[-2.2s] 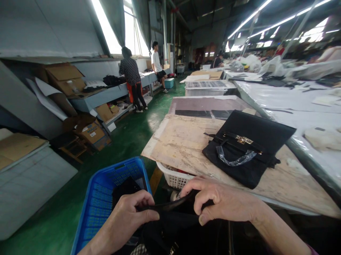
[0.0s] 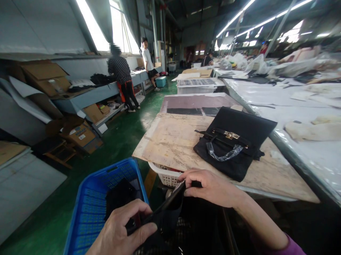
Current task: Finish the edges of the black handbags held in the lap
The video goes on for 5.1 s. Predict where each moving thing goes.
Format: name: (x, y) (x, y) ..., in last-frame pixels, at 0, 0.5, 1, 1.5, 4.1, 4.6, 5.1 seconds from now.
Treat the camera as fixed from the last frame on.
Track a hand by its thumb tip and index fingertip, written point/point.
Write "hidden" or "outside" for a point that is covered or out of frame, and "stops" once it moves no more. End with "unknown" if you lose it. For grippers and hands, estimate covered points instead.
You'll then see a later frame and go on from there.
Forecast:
black handbag: (173, 225) (177, 223) (177, 223) (178, 223) (174, 200) (193, 222) (197, 214)
left hand: (157, 222)/(151, 223) (160, 213)/(155, 221) (164, 210)/(159, 216) (164, 207)/(159, 215) unknown
right hand: (185, 194)/(192, 194) (187, 189)/(194, 191) (187, 189)/(194, 192) (188, 190)/(196, 192) (184, 195)/(179, 198) (196, 197)/(190, 183) (220, 215)/(216, 188)

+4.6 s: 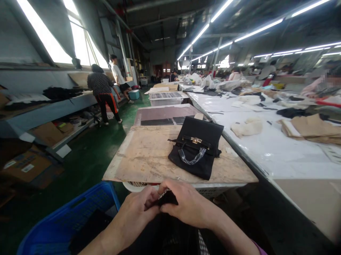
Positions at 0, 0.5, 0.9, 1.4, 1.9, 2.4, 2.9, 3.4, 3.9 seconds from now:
black handbag: (165, 235) (167, 226) (175, 236) (174, 230) (169, 230) (171, 228) (175, 227) (177, 225) (181, 210)
left hand: (159, 208)/(158, 207) (156, 205)/(158, 208) (164, 222)/(165, 220) (161, 218)/(161, 217) (157, 215)/(157, 214) (166, 205)/(161, 211) (165, 203)/(157, 209) (169, 200)/(178, 202) (177, 221)/(177, 216)
right hand: (167, 207)/(160, 194) (185, 219)/(182, 193) (191, 216)/(186, 199) (180, 206)/(180, 201) (179, 203)/(181, 202) (180, 201)/(182, 202) (180, 202)/(182, 203) (186, 206)/(184, 203) (191, 204)/(188, 203)

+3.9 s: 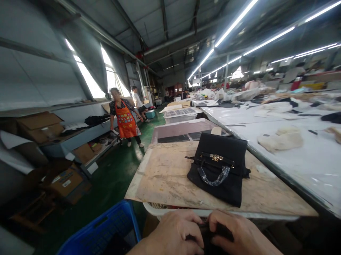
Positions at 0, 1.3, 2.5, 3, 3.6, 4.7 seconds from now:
black handbag: (208, 244) (207, 252) outside outside outside outside
left hand: outside/(204, 252) (209, 248)/(204, 233) (205, 231)/(201, 239) (205, 231)/(203, 227) (202, 239)/(199, 235) (194, 230)/(192, 243)
right hand: (219, 238)/(216, 236) (207, 233)/(203, 242) (220, 235)/(215, 230) (218, 234)/(213, 228) (206, 236)/(198, 231) (206, 234)/(197, 227)

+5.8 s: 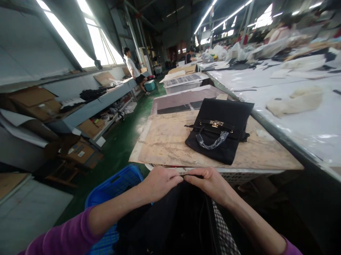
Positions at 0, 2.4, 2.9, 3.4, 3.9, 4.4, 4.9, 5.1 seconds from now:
black handbag: (173, 220) (220, 224) (226, 227) (229, 235) (245, 247) outside outside outside
left hand: (181, 178)/(175, 188) (196, 189)/(207, 192) (210, 194)/(214, 197) (209, 195)/(209, 198) (245, 222)/(246, 216) (277, 249)/(268, 244) (291, 253)/(273, 250) (288, 254)/(274, 250)

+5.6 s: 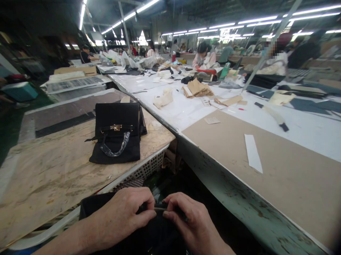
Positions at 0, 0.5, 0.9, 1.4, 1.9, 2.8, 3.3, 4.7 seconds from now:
black handbag: (152, 236) (150, 237) (148, 241) (125, 235) (125, 234) (128, 242) (111, 225) (117, 239)
left hand: (152, 212)/(151, 216) (152, 213)/(149, 216) (152, 216)/(149, 219) (131, 202)/(128, 205) (128, 204)/(127, 204) (131, 211)/(129, 201) (107, 205)/(115, 186) (114, 210)/(114, 212)
right hand: (168, 212)/(170, 217) (163, 212)/(170, 214) (161, 216)/(155, 210) (162, 213)/(159, 217) (161, 211)/(158, 213) (163, 224)/(151, 223) (132, 212)/(123, 215) (126, 207)/(135, 213)

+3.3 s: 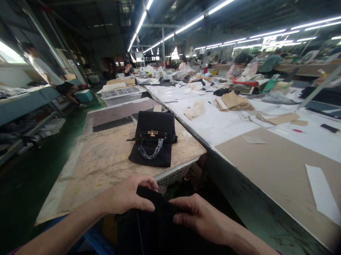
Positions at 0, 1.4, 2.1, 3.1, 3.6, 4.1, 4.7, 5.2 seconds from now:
black handbag: (157, 228) (163, 245) outside (179, 235) outside outside (141, 242) (135, 246)
left hand: (154, 207)/(158, 190) (160, 214)/(159, 216) (167, 214)/(166, 213) (154, 228)/(158, 214) outside outside outside (105, 254)/(114, 254)
right hand: (176, 223)/(167, 222) (170, 215)/(180, 225) (173, 235)/(163, 211) unknown

